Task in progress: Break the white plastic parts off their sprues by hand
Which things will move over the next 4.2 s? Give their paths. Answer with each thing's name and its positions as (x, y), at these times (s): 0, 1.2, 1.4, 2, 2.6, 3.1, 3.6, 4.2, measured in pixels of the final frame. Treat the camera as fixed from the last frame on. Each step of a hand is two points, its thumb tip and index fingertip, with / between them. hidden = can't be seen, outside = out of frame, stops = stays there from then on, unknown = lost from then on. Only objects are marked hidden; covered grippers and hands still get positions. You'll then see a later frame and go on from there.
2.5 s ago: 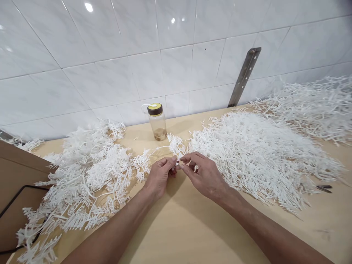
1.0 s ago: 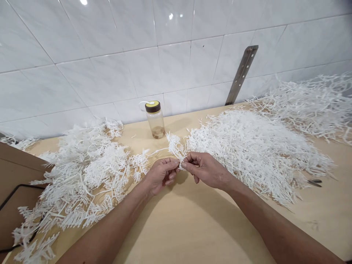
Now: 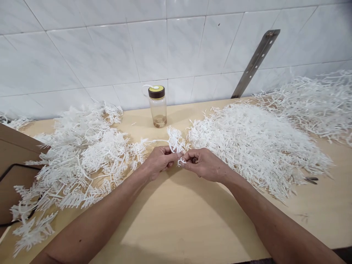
white plastic sprue with leafy parts: (174, 144) (168, 143) (167, 141) (165, 141) (161, 142) (159, 140) (157, 142) (158, 144)
left hand: (188, 154)/(178, 159) (187, 151)/(176, 161) (185, 150)/(173, 159) (185, 152)/(179, 157) (178, 151)/(174, 157) (177, 148)/(175, 154) (182, 146)/(169, 159) (181, 147)/(170, 160)
right hand: (182, 164)/(186, 169) (182, 157)/(185, 163) (182, 154)/(184, 159) (183, 156)/(185, 161) (183, 159)/(184, 162) (180, 152)/(182, 154) (199, 143)/(196, 143) (181, 154)/(181, 157)

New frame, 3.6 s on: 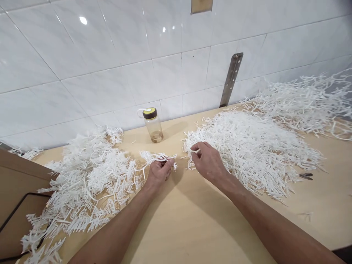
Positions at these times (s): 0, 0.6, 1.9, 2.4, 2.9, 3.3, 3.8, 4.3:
white plastic sprue with leafy parts: (155, 158) (156, 159) (154, 158) (154, 158) (153, 158) (145, 159) (155, 159) (143, 158)
left hand: (177, 158)/(167, 172) (176, 160)/(168, 173) (172, 156)/(174, 165) (174, 157)/(171, 167) (174, 157)/(173, 166) (169, 154)/(167, 164) (174, 157)/(174, 162) (158, 148)/(158, 164)
right hand: (193, 153)/(191, 154) (178, 166)/(178, 169) (186, 155)/(190, 158) (172, 170)/(172, 174) (172, 169)/(175, 175) (170, 184)/(171, 188) (190, 157)/(188, 160) (173, 182)/(167, 185)

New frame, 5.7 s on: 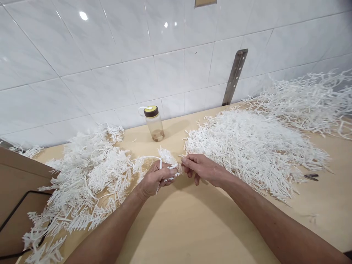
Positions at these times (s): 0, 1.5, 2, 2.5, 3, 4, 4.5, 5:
white plastic sprue with leafy parts: (164, 159) (173, 160) (168, 155) (170, 158) (171, 159) (169, 159) stops
left hand: (179, 170)/(161, 184) (182, 165)/(183, 168) (175, 162)/(175, 161) (175, 164)/(178, 163) (178, 163)/(179, 165) (179, 161)/(177, 161) stops
right hand: (181, 159)/(184, 171) (183, 157)/(184, 157) (183, 159)/(182, 159) (182, 158)/(181, 158) (181, 160)/(183, 164) (182, 159)/(183, 156) (182, 161)/(181, 160) (182, 162)/(182, 163)

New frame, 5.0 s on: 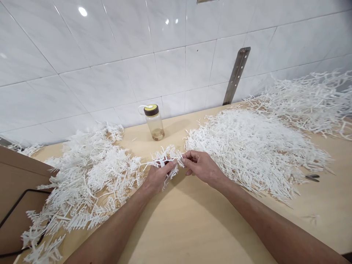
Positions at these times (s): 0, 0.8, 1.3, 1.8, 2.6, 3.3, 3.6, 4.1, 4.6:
left hand: (178, 161)/(177, 161) (182, 162)/(179, 164) (181, 162)/(179, 164) (183, 164)/(180, 166) (180, 164)/(177, 164) (181, 164)/(178, 166) (183, 165)/(179, 171) (180, 162)/(179, 165) (176, 157)/(174, 162)
right hand: (182, 161)/(182, 163) (185, 161)/(183, 162) (182, 164)/(184, 162) (183, 163)/(184, 160) (193, 151)/(192, 154) (183, 159)/(184, 163) (183, 159)/(185, 163) (181, 161)/(182, 162) (184, 157)/(185, 162)

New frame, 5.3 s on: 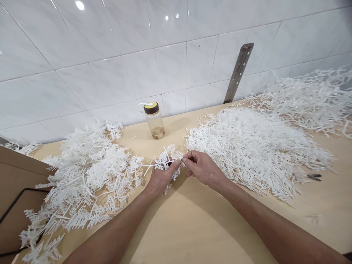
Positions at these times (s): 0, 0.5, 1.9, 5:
white plastic sprue with leafy parts: (167, 160) (166, 160) (166, 159) (156, 155)
left hand: (181, 159)/(179, 162) (180, 159)/(178, 164) (177, 160)/(173, 165) (172, 155)/(169, 160)
right hand: (183, 160)/(183, 162) (185, 159)/(183, 162) (180, 162)/(182, 165) (178, 168)/(180, 171)

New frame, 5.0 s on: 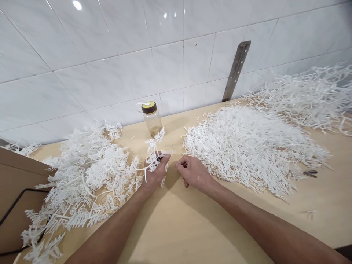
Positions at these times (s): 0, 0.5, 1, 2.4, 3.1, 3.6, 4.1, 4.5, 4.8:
white plastic sprue with leafy parts: (154, 154) (160, 157) (163, 158) (164, 159) (158, 157) (161, 157) (163, 157) (161, 157) (155, 156)
left hand: (170, 154)/(167, 159) (166, 151)/(174, 161) (170, 153)/(171, 173) (176, 161)/(173, 164) (172, 155)/(172, 162) (174, 154)/(170, 167) unknown
right hand: (176, 167)/(178, 170) (185, 153)/(185, 157) (177, 162)/(179, 165) (179, 164)/(181, 167) (186, 156)/(186, 158) (173, 157)/(177, 164) (172, 163)/(180, 171) (175, 165)/(178, 169) (173, 169)/(173, 174)

